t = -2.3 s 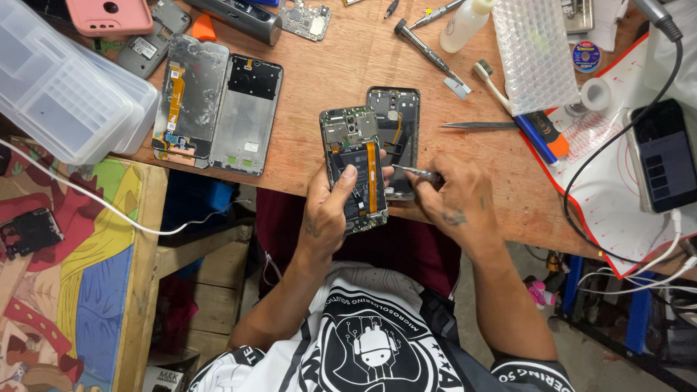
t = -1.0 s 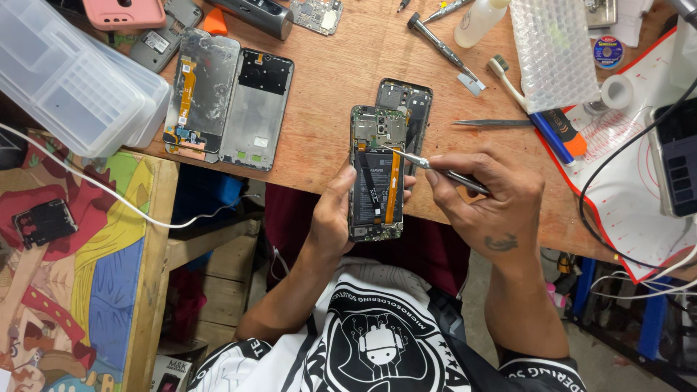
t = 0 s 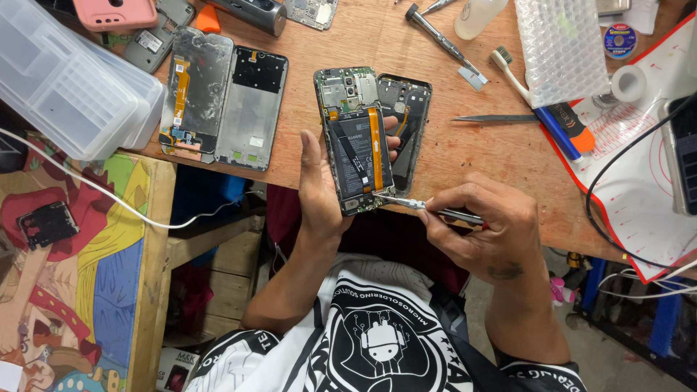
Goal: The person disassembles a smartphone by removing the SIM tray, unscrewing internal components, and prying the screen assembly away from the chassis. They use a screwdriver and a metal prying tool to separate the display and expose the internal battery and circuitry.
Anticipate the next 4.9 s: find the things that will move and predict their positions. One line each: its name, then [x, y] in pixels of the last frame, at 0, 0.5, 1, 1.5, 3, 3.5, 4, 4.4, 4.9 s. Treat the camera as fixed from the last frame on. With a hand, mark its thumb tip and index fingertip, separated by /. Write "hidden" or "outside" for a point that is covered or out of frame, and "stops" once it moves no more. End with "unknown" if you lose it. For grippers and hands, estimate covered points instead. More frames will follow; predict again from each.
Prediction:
opened smartphone with exposed battery and orange flex cable: [354, 140] [354, 139] [369, 138] [359, 130] [341, 119] [351, 120] [348, 114] [342, 112] [335, 112]
silver precision screwdriver with red cap: [431, 208] [429, 206] [425, 212] [423, 205] [425, 175] [381, 179] [405, 164] [424, 158] [420, 180]
left hand: [298, 134]/[367, 112] [304, 134]/[370, 115] [330, 146]/[381, 116] [324, 135]/[375, 114] [300, 118]/[360, 96] [320, 125]/[371, 101] [312, 116]/[366, 94] [301, 112]/[362, 88] [294, 112]/[356, 89]
right hand: [427, 211]/[438, 204] [424, 209]/[433, 202] [418, 214]/[429, 205] [417, 212]/[426, 185] [414, 179]/[416, 163] [387, 183]/[386, 170] [397, 167]/[401, 159] [414, 161]/[412, 144] [419, 187]/[423, 169]

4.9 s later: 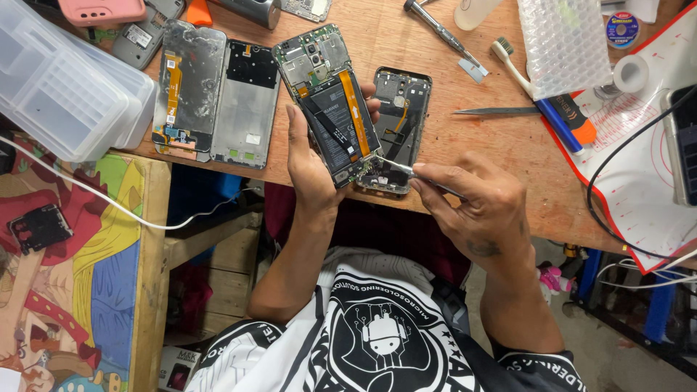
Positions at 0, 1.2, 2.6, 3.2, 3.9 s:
opened smartphone with exposed battery and orange flex cable: [329, 106] [335, 112] [375, 103] [373, 101] [338, 93]
silver precision screwdriver with red cap: [418, 174] [421, 181] [427, 171] [427, 171] [462, 157]
left hand: [286, 106]/[351, 81] [293, 112]/[355, 89] [342, 108]/[389, 89] [341, 106]/[389, 89] [305, 98]/[362, 79]
right hand: [417, 182]/[421, 163] [422, 187]/[420, 168] [422, 176]/[420, 158] [419, 179]/[424, 152] [450, 163]/[458, 143]

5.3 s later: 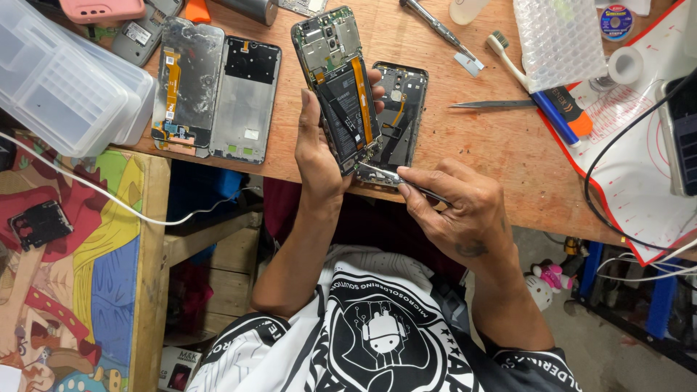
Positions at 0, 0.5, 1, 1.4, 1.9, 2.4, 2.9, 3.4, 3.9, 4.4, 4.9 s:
opened smartphone with exposed battery and orange flex cable: [337, 90] [343, 90] [349, 91] [375, 97] [363, 89] [361, 85] [363, 85] [344, 84] [357, 85] [339, 95] [343, 93]
silver precision screwdriver with red cap: [405, 182] [407, 181] [409, 181] [403, 178] [410, 175] [414, 176] [415, 172] [428, 152] [424, 151] [423, 146] [421, 141]
left hand: [301, 94]/[358, 68] [309, 92]/[366, 71] [320, 94]/[372, 74] [343, 103]/[388, 82] [335, 97]/[379, 73] [336, 93]/[380, 68] [337, 88]/[381, 65] [311, 86]/[366, 60] [317, 91]/[377, 63] [305, 130]/[357, 69] [306, 122]/[361, 76]
right hand: [403, 187]/[404, 169] [405, 185]/[406, 167] [407, 185]/[407, 170] [412, 187]/[407, 170] [404, 183]/[408, 162] [407, 182]/[406, 159] [411, 178]/[409, 158] [426, 164]/[427, 137] [386, 164]/[393, 150] [379, 157]/[388, 143] [383, 149]/[390, 148]

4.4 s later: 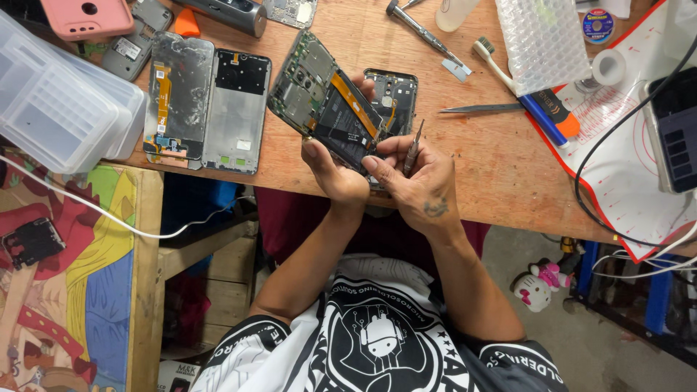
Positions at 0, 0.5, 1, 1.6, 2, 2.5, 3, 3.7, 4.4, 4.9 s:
opened smartphone with exposed battery and orange flex cable: [330, 105] [333, 102] [329, 97] [341, 103] [343, 103] [345, 103] [339, 102] [343, 102] [329, 104] [331, 115]
silver precision screwdriver with red cap: [413, 152] [410, 148] [415, 181] [397, 161] [393, 155] [393, 155] [400, 158] [388, 157] [411, 142] [402, 155]
left hand: [297, 139]/[346, 80] [298, 131]/[350, 86] [298, 121]/[349, 84] [311, 124]/[352, 77] [315, 128]/[350, 81] [323, 131]/[351, 86] [322, 131]/[345, 86] [326, 131]/[348, 85] [296, 127]/[346, 83] [312, 146]/[344, 94]
right hand: [370, 163]/[379, 150] [374, 156]/[381, 154] [407, 189]/[408, 168] [384, 166]/[387, 160] [380, 162]/[389, 163] [388, 167]/[393, 162] [389, 164]/[392, 163] [384, 166]/[387, 162] [401, 162]/[393, 151] [386, 173]/[384, 153]

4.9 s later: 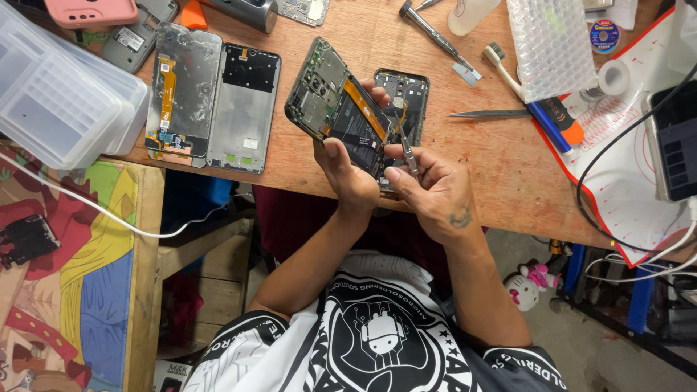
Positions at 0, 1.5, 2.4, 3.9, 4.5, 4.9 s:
opened smartphone with exposed battery and orange flex cable: [341, 112] [351, 109] [347, 114] [361, 118] [340, 123] [349, 137]
silver precision screwdriver with red cap: [408, 155] [428, 138] [424, 148] [463, 135] [425, 180] [413, 175]
left hand: [322, 144]/[352, 90] [343, 121]/[378, 95] [372, 121]/[381, 99] [358, 126]/[392, 104] [326, 136]/[369, 108] [347, 168]/[362, 115]
right hand: [392, 172]/[389, 152] [402, 160]/[410, 137] [397, 168]/[409, 147] [461, 146]/[444, 165] [397, 193]/[399, 172] [380, 194]/[391, 170]

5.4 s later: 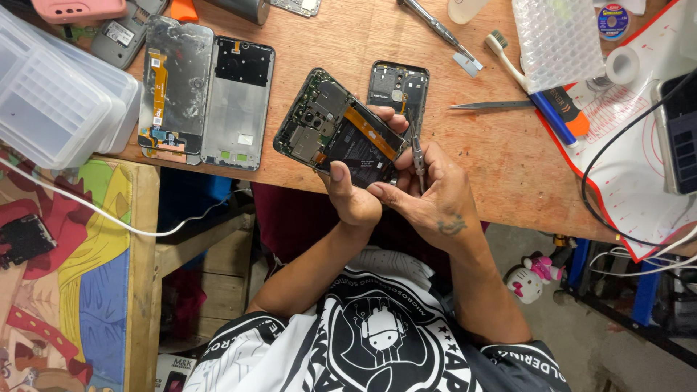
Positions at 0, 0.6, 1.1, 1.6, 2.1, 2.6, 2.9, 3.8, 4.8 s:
opened smartphone with exposed battery and orange flex cable: [344, 133] [328, 114] [327, 108] [345, 116] [381, 143] [397, 165] [399, 168] [409, 170] [385, 130]
silver precision screwdriver with red cap: [418, 161] [448, 161] [424, 141] [472, 111] [468, 124] [477, 116] stops
left hand: [335, 165]/[354, 98] [294, 130]/[356, 92] [275, 118]/[348, 85] [306, 120]/[369, 99] [343, 135]/[400, 128] [363, 152]/[414, 137] [364, 154]/[415, 139] [406, 188]/[411, 120] [378, 138]/[352, 90]
right hand: [373, 190]/[400, 170] [418, 176]/[421, 166] [406, 149]/[414, 135] [470, 119]/[471, 98] [470, 124]/[477, 129] [513, 203]/[451, 200] [527, 221]/[458, 207] [438, 243]/[442, 222] [399, 196]/[405, 154]

